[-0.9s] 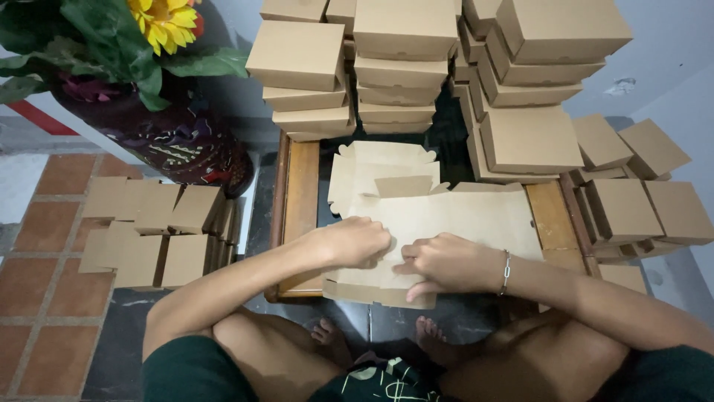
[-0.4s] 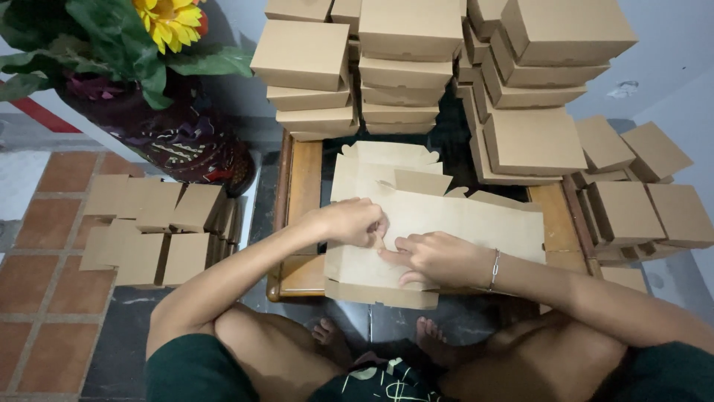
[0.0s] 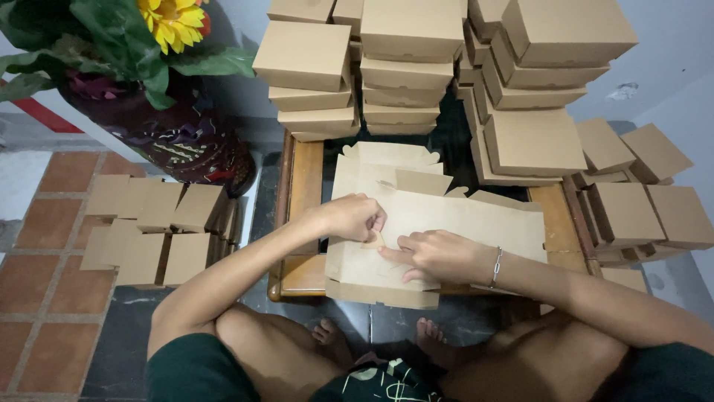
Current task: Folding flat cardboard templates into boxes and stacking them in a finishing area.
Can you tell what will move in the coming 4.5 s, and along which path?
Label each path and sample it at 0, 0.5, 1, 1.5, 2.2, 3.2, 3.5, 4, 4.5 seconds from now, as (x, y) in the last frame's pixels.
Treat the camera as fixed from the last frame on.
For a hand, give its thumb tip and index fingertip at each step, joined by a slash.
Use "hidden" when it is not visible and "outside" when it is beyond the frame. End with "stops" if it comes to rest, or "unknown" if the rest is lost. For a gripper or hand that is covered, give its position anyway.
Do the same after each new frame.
left hand: (369, 239)/(373, 236) (370, 238)/(371, 228) (368, 237)/(370, 228) (368, 239)/(370, 228) (367, 238)/(370, 229) (374, 237)/(378, 234) (383, 254)/(381, 240) (381, 274)/(394, 229) (382, 272)/(386, 238)
right hand: (406, 280)/(385, 247) (405, 273)/(389, 245) (400, 271)/(383, 245) (381, 273)/(391, 252) (389, 269)/(387, 249) (408, 274)/(399, 241) (407, 264)/(410, 242) (418, 281)/(415, 234) (416, 270)/(414, 233)

